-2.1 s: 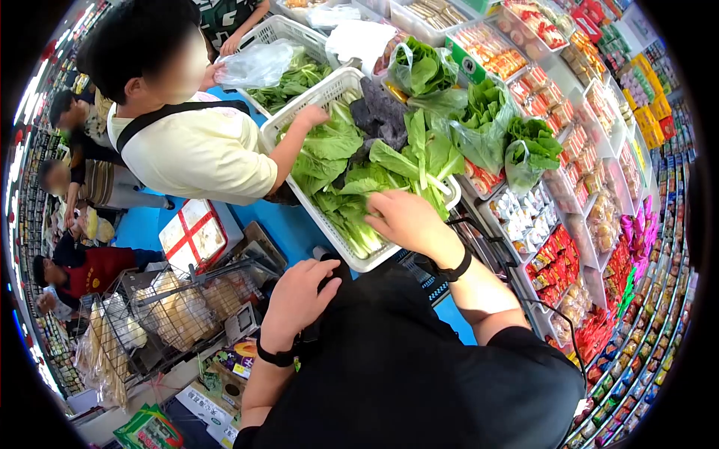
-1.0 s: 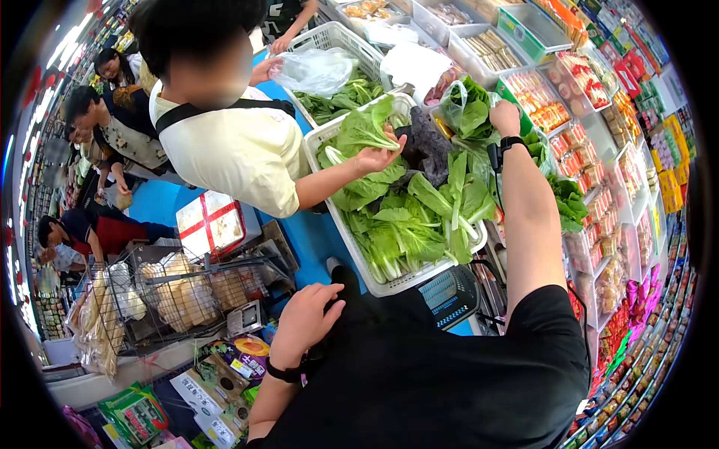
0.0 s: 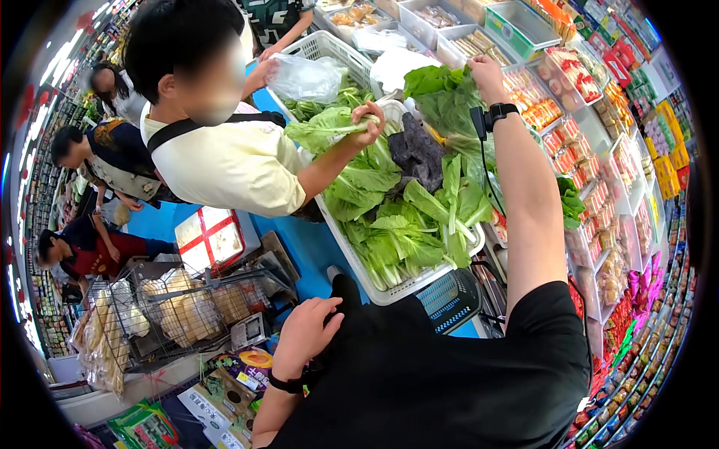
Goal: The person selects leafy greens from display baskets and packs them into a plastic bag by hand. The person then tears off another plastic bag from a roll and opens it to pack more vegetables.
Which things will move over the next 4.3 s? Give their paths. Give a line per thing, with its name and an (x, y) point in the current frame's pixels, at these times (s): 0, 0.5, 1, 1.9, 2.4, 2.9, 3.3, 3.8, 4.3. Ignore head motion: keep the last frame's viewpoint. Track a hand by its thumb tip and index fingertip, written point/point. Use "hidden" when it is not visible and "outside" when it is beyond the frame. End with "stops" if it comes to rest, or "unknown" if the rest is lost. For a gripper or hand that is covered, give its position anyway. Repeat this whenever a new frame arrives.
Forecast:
clear plastic bag of leafy greens: (445, 99) (436, 76) (464, 104) (470, 108) stops
left hand: (342, 314)/(339, 299) (346, 311)/(344, 295) (348, 311)/(346, 296) (373, 291)/(370, 277) (369, 296)/(372, 274) (369, 296)/(372, 279) (367, 295)/(371, 281) (367, 296)/(371, 281) (362, 292)/(365, 283)
right hand: (467, 56)/(470, 58) (464, 41)/(468, 45) (499, 88)/(500, 82) (411, 291)/(411, 286) (416, 286)/(410, 282) (419, 293)/(414, 286) (413, 293)/(409, 287) (410, 296)/(409, 290) (409, 297)/(410, 288)

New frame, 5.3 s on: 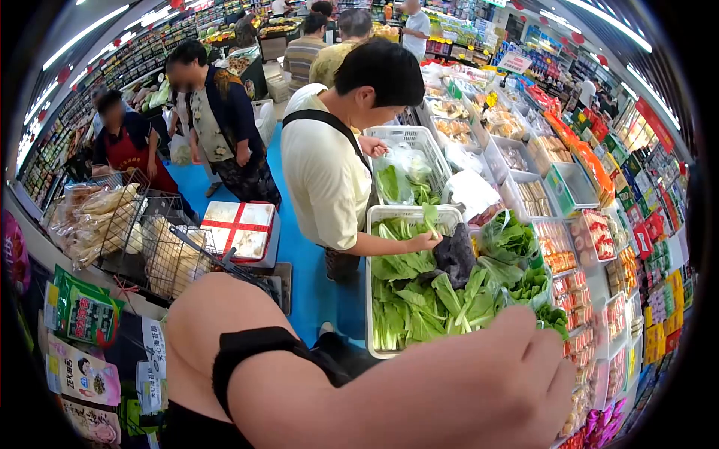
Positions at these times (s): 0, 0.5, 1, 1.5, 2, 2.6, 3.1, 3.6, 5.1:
left hand: (500, 420)/(488, 412) (533, 389)/(524, 385) (379, 327)/(381, 313) (388, 327)/(386, 319) (371, 330)/(364, 329) (366, 330)/(365, 331) (365, 333)/(359, 335) (299, 345)/(301, 347) (378, 335)/(367, 332)
right hand: (401, 352)/(407, 341) (402, 357)/(403, 352) (408, 356)/(406, 351) (410, 357)/(408, 351) (411, 357)/(408, 351) (405, 356)/(405, 351) (405, 356)/(407, 350) (371, 384)/(386, 370) (421, 396)/(420, 395)

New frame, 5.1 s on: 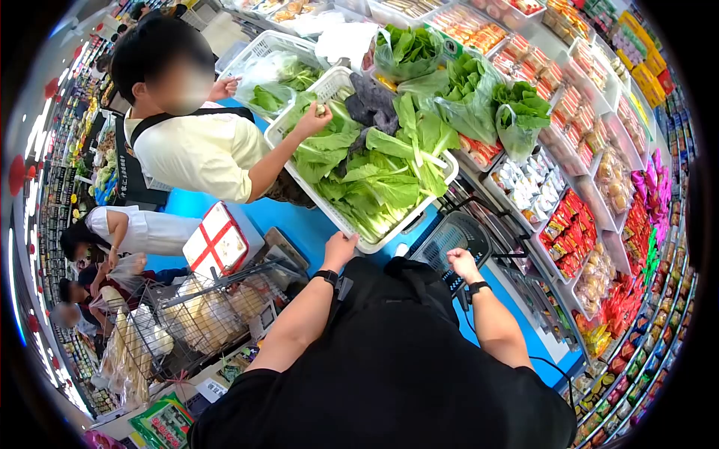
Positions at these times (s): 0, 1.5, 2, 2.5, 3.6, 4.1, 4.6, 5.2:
left hand: (358, 232)/(349, 237) (358, 233)/(350, 235) (358, 233)/(352, 234) (358, 233)/(352, 234) (358, 234)/(348, 245) (361, 231)/(351, 242) (130, 387)/(71, 308) unknown
right hand: (449, 255)/(447, 253) (450, 247)/(448, 247) (448, 244)/(446, 244) (448, 246)/(445, 245) (446, 284)/(444, 293) (451, 304)/(450, 307) (589, 443)/(618, 396) unknown

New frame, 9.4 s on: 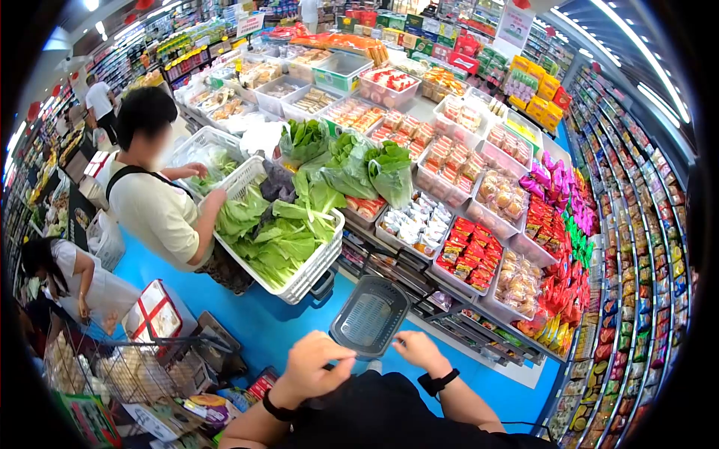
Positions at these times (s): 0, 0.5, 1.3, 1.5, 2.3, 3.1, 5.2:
left hand: (353, 357)/(352, 353) (300, 339)/(303, 334) (308, 326)/(311, 322) (304, 336)/(309, 333) (268, 357)/(266, 357) (257, 349)/(260, 359) (246, 408)/(247, 407)
right hand: (395, 341)/(396, 335) (333, 350)/(335, 346) (355, 350)/(353, 352) (364, 360)/(362, 362) (358, 380)/(360, 382) (362, 390)/(364, 393) (347, 411)/(350, 411)

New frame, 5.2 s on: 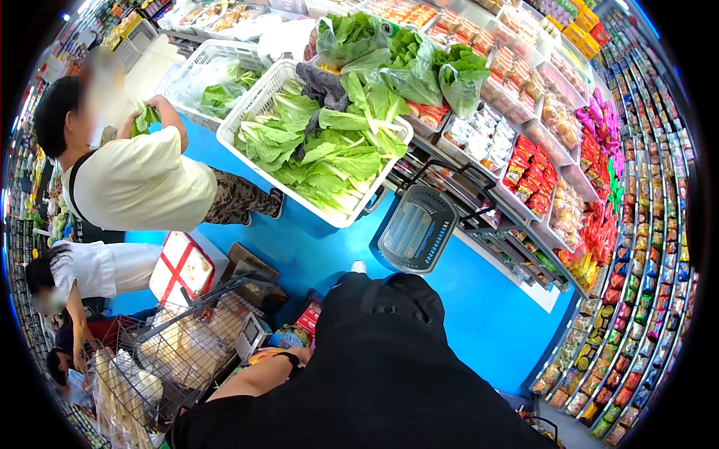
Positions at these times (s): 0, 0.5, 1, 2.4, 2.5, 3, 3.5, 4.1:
left hand: (315, 361)/(314, 357) (292, 352)/(302, 348) (307, 352)/(303, 348) (308, 351)/(310, 353) (308, 360)/(309, 362) (318, 367)/(316, 360) (318, 370)/(320, 363) (308, 385)/(319, 380)
right hand: (427, 351)/(428, 348) (428, 352)/(429, 351) (428, 356)/(430, 354) (452, 363)/(450, 358) (448, 371)/(443, 370) (450, 371)/(453, 370) (445, 373)/(447, 368) (450, 382)/(444, 383)

